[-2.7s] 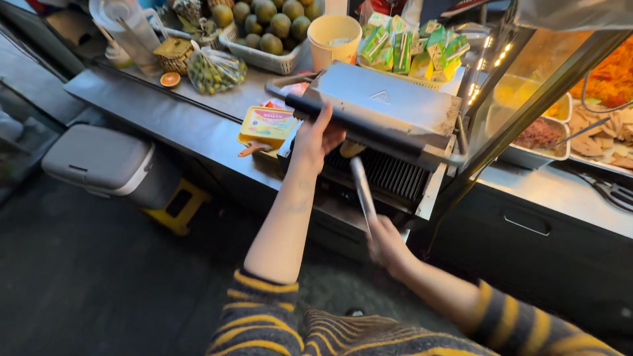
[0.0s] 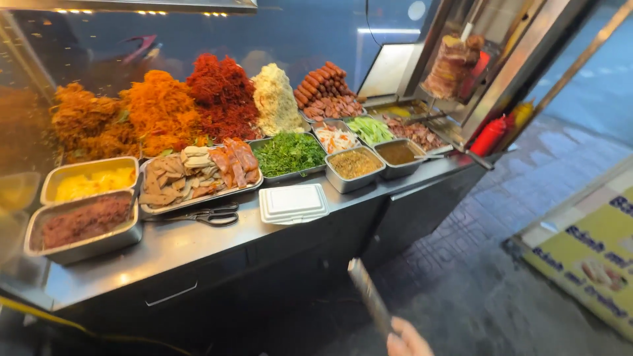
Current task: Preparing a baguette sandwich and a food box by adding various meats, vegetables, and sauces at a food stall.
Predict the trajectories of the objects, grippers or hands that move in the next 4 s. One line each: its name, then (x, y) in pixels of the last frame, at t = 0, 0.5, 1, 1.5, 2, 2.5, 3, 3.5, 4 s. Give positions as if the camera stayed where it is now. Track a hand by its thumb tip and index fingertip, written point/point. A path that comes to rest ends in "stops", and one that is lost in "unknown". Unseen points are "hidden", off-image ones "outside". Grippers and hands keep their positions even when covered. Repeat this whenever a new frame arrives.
white foam food box: (294, 203) (294, 203) (294, 203) (301, 209) (275, 188) (151, 236) (95, 277) (97, 278) (99, 283)
metal pâté spoon: (133, 201) (133, 201) (133, 201) (133, 201) (139, 208) (145, 215) (150, 222) (139, 231) (173, 279)

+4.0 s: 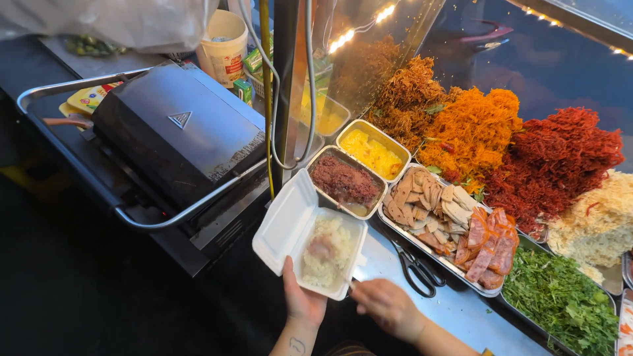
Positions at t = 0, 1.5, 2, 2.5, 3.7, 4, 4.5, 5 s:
white foam food box: (311, 238) hidden hidden outside outside outside outside outside
metal pâté spoon: (339, 272) (344, 202) hidden hidden hidden hidden hidden hidden
right hand: (359, 309)/(353, 293) outside outside outside outside outside outside outside

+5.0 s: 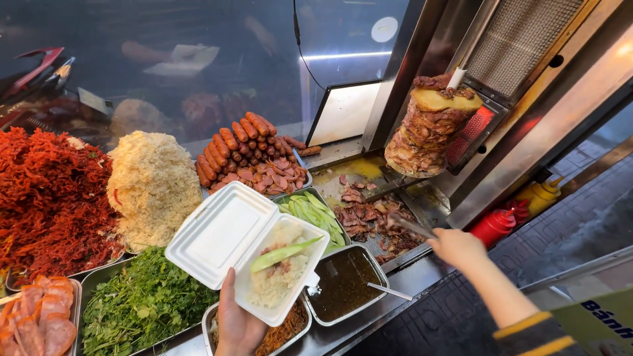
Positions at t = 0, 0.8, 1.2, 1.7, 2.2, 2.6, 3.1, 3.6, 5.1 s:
metal tongs: (417, 229) (419, 215) (375, 233) (403, 232) (378, 267) (392, 258) (365, 288) (311, 283) outside
white foam food box: (250, 252) (256, 255) (262, 257) (301, 248) (307, 241) (296, 246) (264, 262) outside outside
cucumber strips: (283, 254) (288, 258) (292, 262) (329, 260) (339, 254) (329, 261) (309, 267) outside outside
grilled meat slices: hidden hidden (352, 217) (350, 206) (329, 257) (326, 255) (296, 270) outside outside
left hand: (230, 268)/(257, 254) (238, 269)/(261, 257) (243, 271)/(267, 261) (287, 254)/(300, 247) (293, 250)/(309, 245) (277, 256)/(298, 251) (243, 283)/(269, 264) outside outside
right hand: (429, 239)/(436, 240) (430, 232)/(437, 219) (383, 249)/(393, 239) (420, 251)/(414, 233) (406, 291)/(400, 259) (415, 284)/(413, 254) (397, 310)/(386, 287) (343, 300)/(329, 278) outside

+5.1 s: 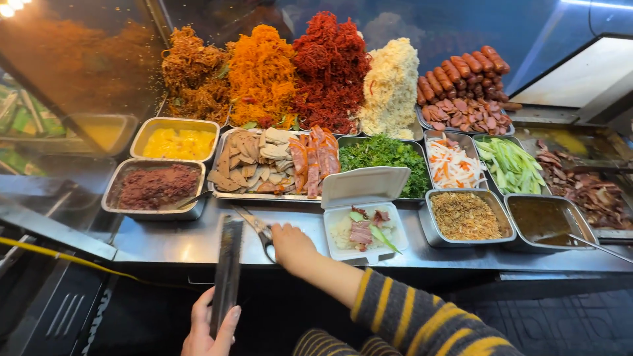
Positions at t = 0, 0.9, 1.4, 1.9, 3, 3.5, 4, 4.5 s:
metal tongs: (228, 277) (333, 253) (331, 258) (332, 259) (359, 237) (357, 249) (350, 247) (338, 226)
black-handled scissors: (262, 231) (402, 304) (379, 278) (377, 279) (419, 286) (393, 280) (405, 276) (470, 229)
left hand: (236, 309)/(217, 289) (324, 274)/(324, 261) (324, 282)/(320, 266) (325, 283)/(319, 266) (352, 259)/(343, 239) (348, 272)/(344, 256) (341, 272)/(330, 245) (333, 250)/(323, 229)
right hand: (280, 247)/(280, 237) (424, 333)/(398, 344) (384, 285)/(375, 309) (380, 289)/(373, 309) (435, 297)/(404, 311) (406, 289)/(380, 305) (417, 284)/(398, 305) (471, 248)/(488, 256)

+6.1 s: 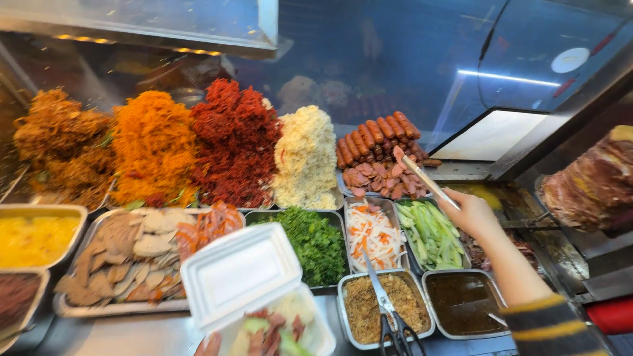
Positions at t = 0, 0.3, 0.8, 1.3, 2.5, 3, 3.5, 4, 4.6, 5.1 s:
metal tongs: (431, 184) (387, 268) (372, 331) (416, 253) (410, 243) (423, 240) (356, 292) (329, 204) (348, 184) (375, 208)
white foam food box: (257, 302) (260, 285) (268, 293) (261, 288) (288, 258) (284, 262) (289, 267) (243, 281) (233, 282) (256, 267)
cucumber strips: (282, 338) (305, 310) (324, 322) (320, 315) (340, 290) (336, 295) (319, 295) (302, 296) (301, 298) (317, 282)
grilled meat slices: (269, 333) (282, 311) (294, 328) (292, 325) (311, 295) (310, 299) (314, 305) (277, 310) (275, 316) (292, 296)
pink sausage slices: (400, 158) (328, 241) (286, 314) (281, 307) (304, 278) (300, 282) (299, 288) (260, 294) (256, 298) (275, 280)
white pickled radish strip: hidden hidden hidden hidden hidden (376, 216) (316, 286) (274, 291) (271, 299) (290, 278)
clump of pale meat floss: hidden hidden hidden hidden hidden hidden hidden (307, 201) (324, 181) (319, 193)
left hand: (220, 319)/(232, 309) (226, 311)/(240, 298) (232, 316)/(248, 298) (229, 314)/(247, 293) (254, 282)/(276, 266) (249, 286)/(272, 270) (252, 290)/(276, 276) (209, 311)/(234, 290) (202, 315)/(225, 292) (227, 295)/(258, 279)
right hand: (437, 206)/(440, 193) (410, 299)/(402, 267) outside/(385, 325) (439, 288)/(439, 259) (426, 267)/(420, 245) (440, 261)/(438, 243) (390, 318)/(377, 284) (341, 211)/(348, 207) (354, 200)/(356, 193) (395, 233)/(387, 212)

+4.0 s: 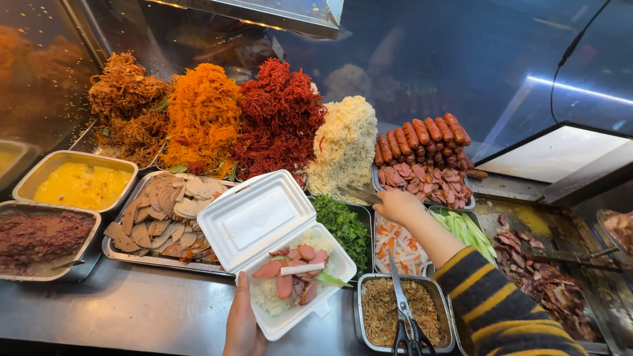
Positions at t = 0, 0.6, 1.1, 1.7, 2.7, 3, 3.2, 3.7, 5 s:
metal tongs: (364, 196) (386, 178) (414, 208) (393, 300) (447, 284) (429, 313) (477, 329) (480, 341) (480, 352)
white foam food box: (276, 252) (268, 251) (293, 239) (320, 245) (319, 254) (330, 261) (329, 265) (321, 266) (325, 262)
cucumber strips: (326, 279) (325, 281) (344, 269) (367, 286) (366, 297) (374, 311) (374, 317) (367, 317) (373, 315)
grilled meat slices: (302, 287) (300, 292) (320, 276) (339, 295) (337, 301) (345, 315) (343, 318) (335, 320) (344, 318)
pink sausage slices: (289, 268) (285, 271) (307, 257) (326, 267) (329, 274) (335, 285) (336, 288) (331, 290) (338, 287)
white pickled radish strip: (302, 268) (299, 275) (321, 258) (325, 287) (324, 295) (329, 306) (328, 310) (321, 311) hidden
clump of pale meat floss: (343, 189) (363, 172) (359, 182) (336, 266) (334, 277) (341, 291) (341, 294) (333, 297) (340, 291)
left hand: (242, 273)/(265, 260) (235, 275)/(256, 260) (261, 262)/(291, 253) (281, 263)/(299, 250) (282, 268)/(303, 257) (291, 272)/(312, 262) (288, 276)/(311, 267) (285, 278)/(304, 266) (290, 278)/(312, 266)
right hand: (376, 205)/(383, 202) (391, 195)/(394, 189) (434, 235)/(426, 213) (417, 339)/(416, 293) (470, 315)/(462, 285) (455, 353)/(445, 310) outside/(479, 315) outside/(500, 345) (446, 345)/(480, 327)

